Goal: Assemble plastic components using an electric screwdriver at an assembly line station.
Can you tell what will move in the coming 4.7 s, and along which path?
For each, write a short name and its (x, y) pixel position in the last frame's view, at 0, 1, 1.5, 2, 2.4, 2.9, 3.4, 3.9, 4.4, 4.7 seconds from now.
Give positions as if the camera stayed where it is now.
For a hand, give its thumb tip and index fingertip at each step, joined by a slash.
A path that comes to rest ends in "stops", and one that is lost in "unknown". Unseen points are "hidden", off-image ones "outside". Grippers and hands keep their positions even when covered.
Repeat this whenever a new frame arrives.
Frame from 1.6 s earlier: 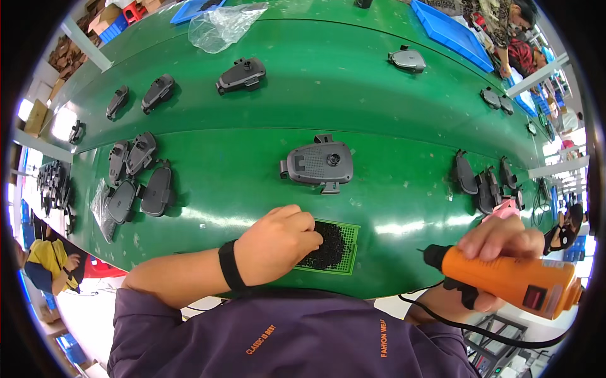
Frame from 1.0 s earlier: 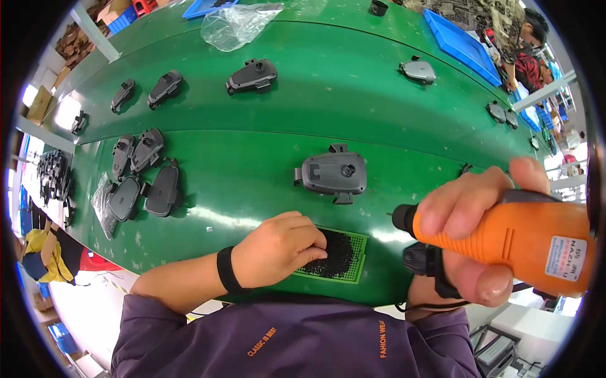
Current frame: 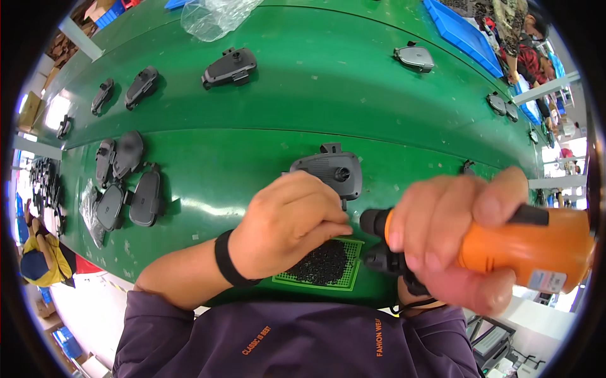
orange electric screwdriver: (483, 241) (451, 114) (448, 98) (456, 112) (519, 209) (515, 219) (441, 174) (366, 190) (397, 212) (503, 301)
dark gray plastic phone holder: (328, 174) (335, 172) (337, 171) (337, 171) (341, 173) (341, 173) (321, 179) (314, 181) (317, 180) (327, 183)
left hand: (335, 232)/(337, 218) (324, 206)/(323, 195) (326, 205)/(323, 196) (332, 208)/(325, 197) (337, 206)/(331, 189) (340, 226)/(332, 210) (322, 198)/(323, 144) (312, 204)/(318, 155) (315, 201)/(317, 155) (310, 278)/(328, 256)
right hand: (502, 309)/(492, 202) (430, 105)/(412, 98) (424, 89)/(408, 86) (434, 109)/(411, 95) (544, 273)/(520, 165) (541, 285)/(507, 175) (481, 197)/(405, 110) (374, 211)/(342, 148) (399, 256)/(386, 159) (515, 354)/(541, 265)

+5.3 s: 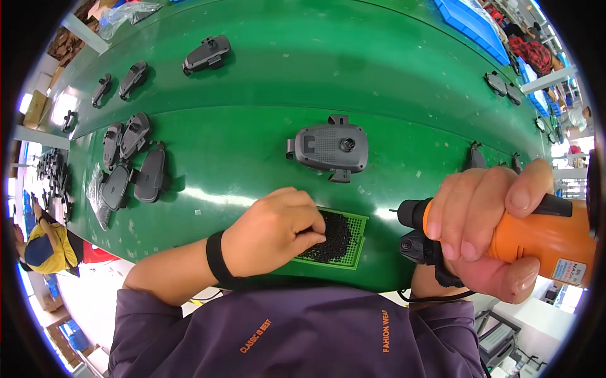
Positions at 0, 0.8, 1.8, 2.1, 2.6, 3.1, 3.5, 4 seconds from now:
orange electric screwdriver: (502, 230) (470, 238) (487, 209) (486, 160) (472, 148) (462, 151) (471, 161) (518, 135)
left hand: (319, 234)/(322, 227) (347, 226)/(355, 218) (326, 192)/(343, 180) (313, 164)/(321, 152) (319, 165)/(331, 157) (324, 164)/(332, 155) (323, 166)/(331, 157) (322, 157)/(321, 146)
right hand: (519, 292)/(517, 188) (508, 310)/(510, 212) (494, 264)/(482, 167) (494, 166)/(464, 106) (462, 154)/(436, 109) (457, 159)/(442, 120) (445, 175)/(435, 133) (572, 190)/(509, 71)

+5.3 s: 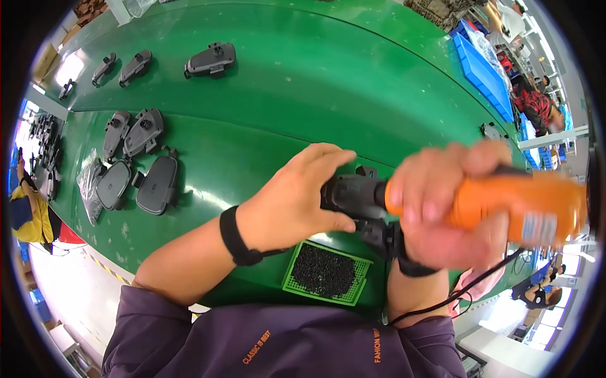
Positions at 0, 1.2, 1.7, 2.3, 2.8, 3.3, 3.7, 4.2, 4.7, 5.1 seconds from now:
orange electric screwdriver: (483, 203) (435, 152) (477, 181) (467, 176) (458, 171) (428, 154) (427, 166) (522, 293) (511, 303) (501, 320)
dark gray plastic phone holder: (356, 196) (353, 195) (356, 198) (358, 202) (358, 197) (357, 197) (357, 199) (363, 204) (287, 58) (273, 59)
left hand: (349, 214)/(353, 173) (347, 216)/(343, 178) (350, 207)/(352, 173) (347, 199)/(351, 192) (353, 206)/(350, 170) (349, 216)/(344, 179) (349, 214)/(346, 173) (346, 223)/(356, 177) (282, 73)/(269, 61) (180, 114)/(171, 84)
right hand: (512, 229)/(472, 149) (410, 156)/(395, 119) (514, 196)/(468, 135) unknown

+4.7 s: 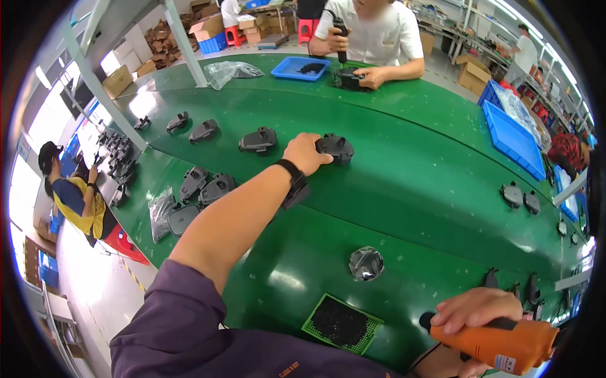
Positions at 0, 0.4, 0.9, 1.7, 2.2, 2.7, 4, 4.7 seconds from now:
orange electric screwdriver: (490, 340) (484, 360) outside outside outside (488, 343) (485, 307) (487, 251)
dark gray plastic phone holder: (332, 147) (315, 149) stops
dark gray plastic phone holder: (296, 194) (296, 194) (213, 226) (370, 260) (377, 260) (377, 260) (377, 260) (386, 262)
left hand: (328, 160)/(319, 149) (252, 182)/(246, 160) (201, 241)/(201, 224) (353, 255)/(358, 241) (346, 323)/(356, 316) (350, 323)/(353, 319) (383, 304)/(390, 298) (376, 284)/(391, 262)
right hand: outside/(472, 320) outside/(470, 376) (451, 278)/(431, 245) (390, 261)/(387, 255) (507, 359)/(502, 326) outside/(513, 295) (481, 347)/(482, 289) (495, 251)/(473, 221)

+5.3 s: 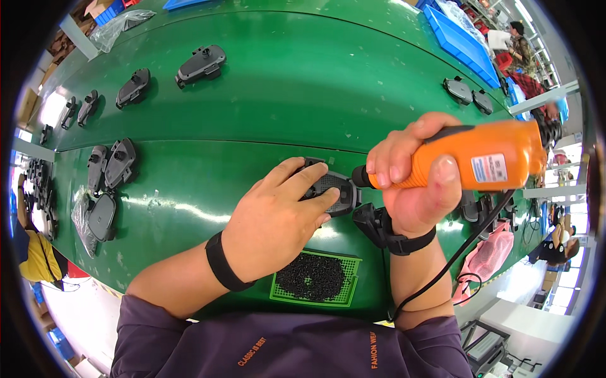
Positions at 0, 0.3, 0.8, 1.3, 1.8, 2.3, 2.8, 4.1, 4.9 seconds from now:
orange electric screwdriver: (453, 161) (445, 144) (515, 235) (507, 275) (434, 298) (424, 309) (443, 282) (422, 238) (470, 305)
dark gray plastic phone holder: (327, 192) (327, 188) (329, 189) (327, 191) (327, 191) (327, 191) (327, 191) (316, 204) (324, 199)
left hand: (319, 219)/(334, 194) (324, 216)/(335, 191) (331, 221)/(341, 193) (318, 281)/(325, 272) (320, 274)/(316, 266) (320, 275)/(316, 269) (316, 264)/(311, 255) (303, 224)/(313, 164) (290, 214)/(285, 208)
right hand: (442, 158)/(416, 120) (434, 144)/(405, 128) (524, 267)/(505, 180) (518, 325)/(516, 234) (466, 365)/(454, 288) (446, 374)/(436, 314) (502, 334)/(474, 268) (461, 306)/(400, 177) (478, 360)/(481, 285)

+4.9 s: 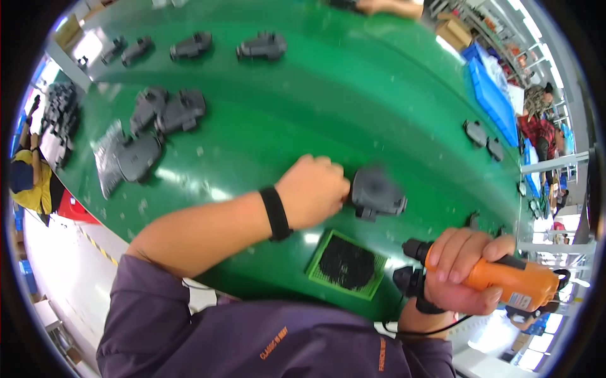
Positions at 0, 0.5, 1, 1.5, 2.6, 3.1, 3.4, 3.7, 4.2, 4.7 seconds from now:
orange electric screwdriver: (485, 271) (521, 289) (511, 292) (498, 286) (520, 286) (508, 287) (511, 253) (479, 249) (471, 258) (480, 270)
left hand: (335, 205)/(332, 199) (336, 204)/(332, 195) (323, 191)/(321, 186) (318, 216)/(341, 215) (315, 206)/(319, 200) (324, 211)/(327, 207) (350, 202)/(355, 197) (364, 212)/(368, 207) (367, 248)/(361, 233) (356, 257)/(372, 233)
right hand: (496, 307)/(493, 251) (522, 316)/(529, 260) (526, 325)/(541, 271) (508, 335)/(531, 273) (532, 331)/(556, 269) (510, 331)/(526, 263) (525, 292)/(527, 221) (495, 297)/(500, 222) (490, 292)/(488, 231) (479, 325)/(493, 254)

